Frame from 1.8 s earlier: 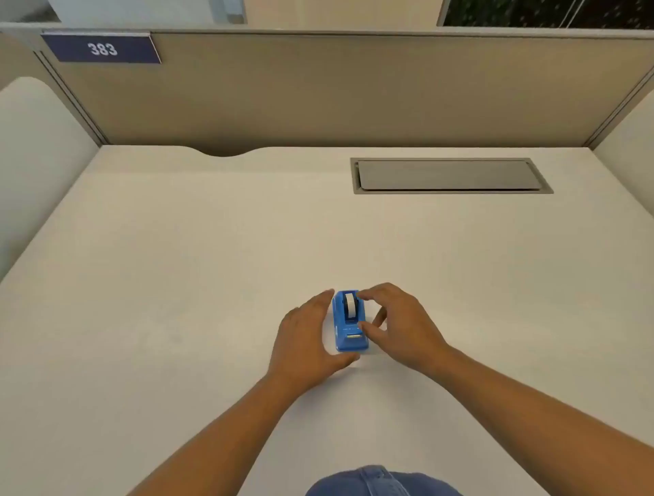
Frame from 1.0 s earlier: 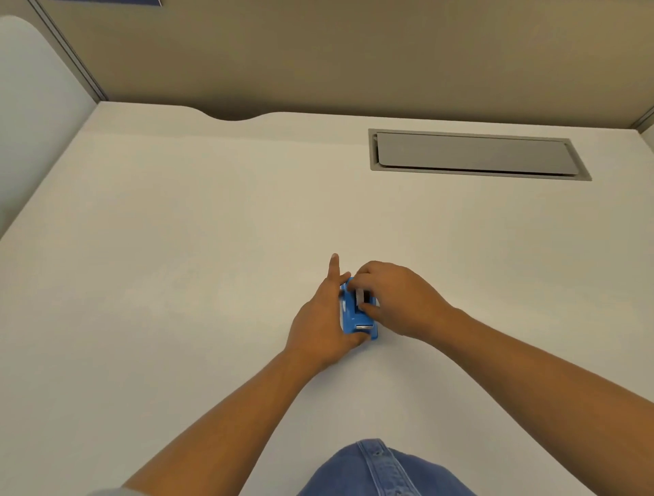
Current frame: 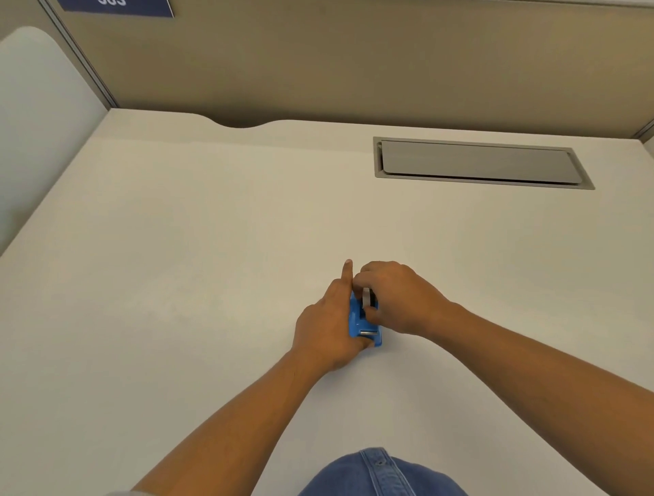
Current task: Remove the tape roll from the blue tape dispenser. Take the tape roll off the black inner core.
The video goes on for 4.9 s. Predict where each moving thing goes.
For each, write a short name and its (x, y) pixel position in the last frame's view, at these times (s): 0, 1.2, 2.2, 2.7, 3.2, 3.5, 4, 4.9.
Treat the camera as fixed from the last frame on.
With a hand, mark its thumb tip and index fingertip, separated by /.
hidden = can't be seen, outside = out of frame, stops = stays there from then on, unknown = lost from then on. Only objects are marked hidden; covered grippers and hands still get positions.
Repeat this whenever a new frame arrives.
thin white tape roll: (367, 298) (393, 333) (396, 405) (398, 400) (396, 396) (384, 381) (382, 364) (408, 362)
black inner core: (372, 300) (399, 334) (412, 408) (418, 405) (410, 392) (424, 360) (431, 338) hidden
left hand: (380, 336)/(347, 259) (383, 341)/(377, 308) (403, 425)/(394, 378) (404, 425)/(400, 371) (405, 417)/(398, 362) (394, 403)/(381, 354) (392, 383)/(382, 340) (419, 379)/(412, 338)
right hand: (370, 308)/(363, 302) (387, 348)/(380, 337) (409, 425)/(405, 393) (417, 417)/(413, 391) (406, 409)/(409, 379) (425, 373)/(430, 341) (427, 351)/(425, 323) (407, 374)/(400, 328)

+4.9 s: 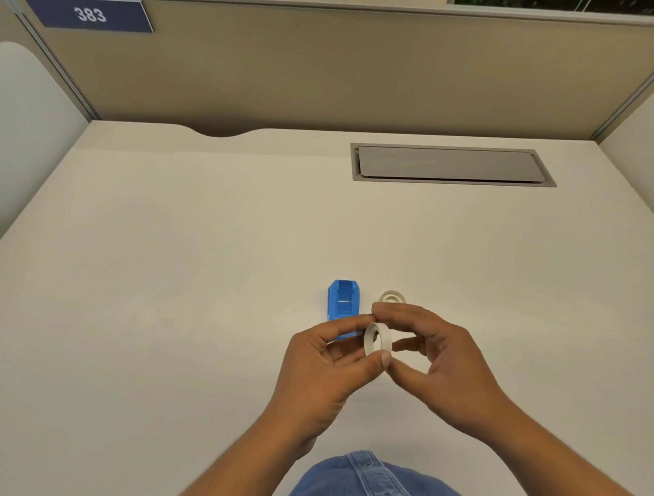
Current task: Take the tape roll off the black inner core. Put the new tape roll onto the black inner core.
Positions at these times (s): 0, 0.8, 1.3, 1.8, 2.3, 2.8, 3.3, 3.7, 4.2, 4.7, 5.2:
thin white tape roll: (377, 342) (422, 308) (424, 309) hidden hidden hidden (424, 307) stops
black inner core: hidden (353, 328) (358, 326) (361, 333) (355, 348) (352, 353) (360, 363) (359, 364) (358, 366) (363, 364) (356, 352)
thick glossy tape roll: (391, 300) (391, 300) (391, 300) (392, 303) (400, 303) (391, 349) (378, 372) (374, 374) (367, 379) (363, 372) (356, 355)
left hand: (388, 358)/(381, 321) (360, 338)/(342, 323) (363, 340)/(359, 312) (364, 348)/(365, 317) (359, 363)/(358, 330) (346, 369)/(354, 337) (354, 377)/(365, 346) (355, 378)/(365, 344) (363, 378)/(366, 350) (357, 375)/(358, 348) (339, 353)/(349, 344)
right hand: (379, 356)/(371, 312) (415, 322)/(419, 295) (419, 323)/(420, 295) (393, 318)/(385, 285) (394, 320)/(392, 288) (390, 366)/(393, 321) (379, 391)/(376, 336) (374, 389)/(371, 334) (369, 394)/(365, 338) (374, 369)/(372, 357) (365, 355)/(364, 349)

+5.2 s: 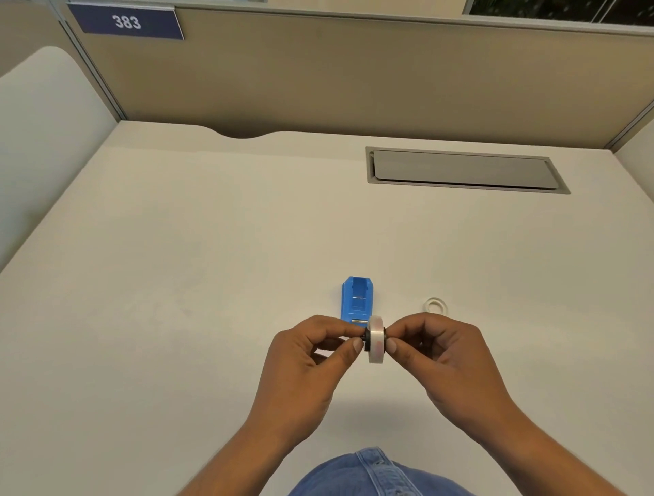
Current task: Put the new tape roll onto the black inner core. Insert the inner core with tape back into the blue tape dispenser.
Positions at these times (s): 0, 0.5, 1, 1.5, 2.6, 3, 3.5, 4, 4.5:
blue tape dispenser: (357, 305) (357, 305) (357, 305) (357, 305) (357, 305) (355, 305) (355, 307) (356, 338) (360, 340)
black inner core: (374, 340) (366, 293) (362, 274) (360, 276) (360, 274) (361, 275) (363, 281) (364, 315) (367, 322)
thick glossy tape roll: (376, 340) (368, 306) (363, 288) (361, 291) (361, 289) (361, 289) (358, 293) (358, 320) (359, 322)
left hand: (357, 341)/(368, 332) (353, 301)/(360, 297) (350, 284)/(357, 278) (350, 286)/(352, 283) (350, 289)/(350, 275) (368, 323)/(350, 270) (366, 329)/(351, 271) (358, 358)/(350, 295) (354, 319)/(360, 300)
right hand: (382, 343)/(382, 336) (375, 310)/(373, 302) (371, 288)/(368, 285) (370, 292)/(367, 286) (358, 300)/(357, 269) (361, 299)/(356, 270) (359, 303)/(352, 276) (361, 333)/(349, 304) (359, 329)/(351, 305)

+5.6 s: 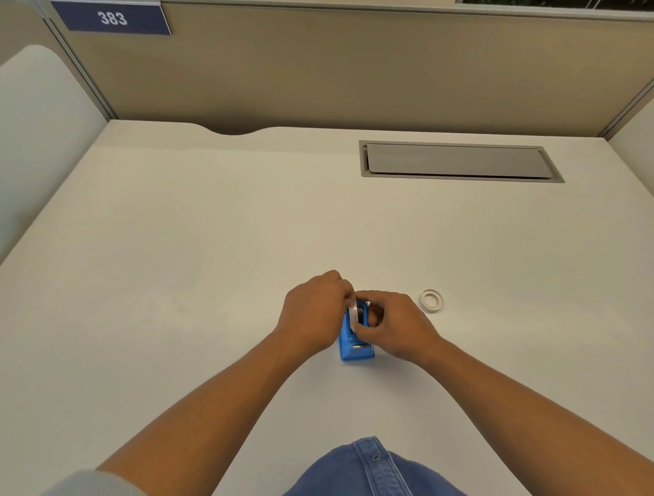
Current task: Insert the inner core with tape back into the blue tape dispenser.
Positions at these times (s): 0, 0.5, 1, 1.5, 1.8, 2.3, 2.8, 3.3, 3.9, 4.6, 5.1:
left hand: (345, 293)/(351, 296) (350, 291)/(353, 293) (352, 298)/(354, 300) (360, 366)/(342, 287) (357, 353)/(342, 286) (361, 352)/(343, 289) (364, 354)/(343, 290) (367, 357)/(345, 290) (369, 353)/(342, 292) (371, 353)/(343, 285) (373, 350)/(342, 283)
right hand: (356, 323)/(348, 302) (355, 321)/(353, 292) (358, 303)/(358, 305) (360, 318)/(356, 323) (364, 321)/(359, 325) (370, 337)/(364, 337) (369, 364)/(365, 359) (368, 367)/(374, 362) (375, 371)/(375, 364) (382, 353)/(371, 331) (381, 349)/(372, 331)

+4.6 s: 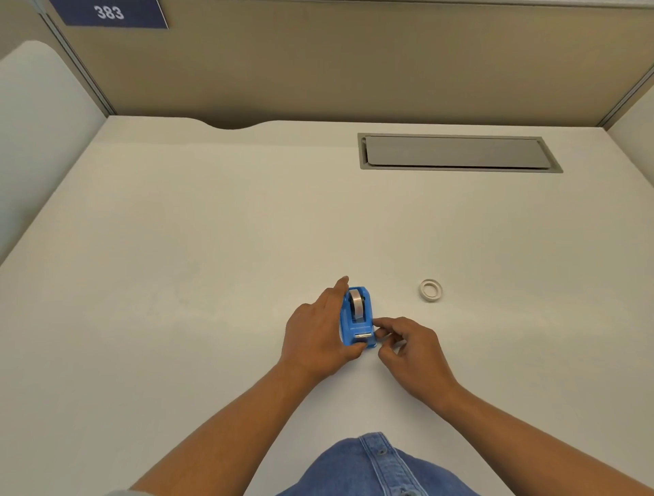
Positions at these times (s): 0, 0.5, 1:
blue tape dispenser: (358, 319) (359, 320) (363, 307)
left hand: (372, 341)/(344, 276) (374, 338)/(343, 273) (373, 328)/(354, 259)

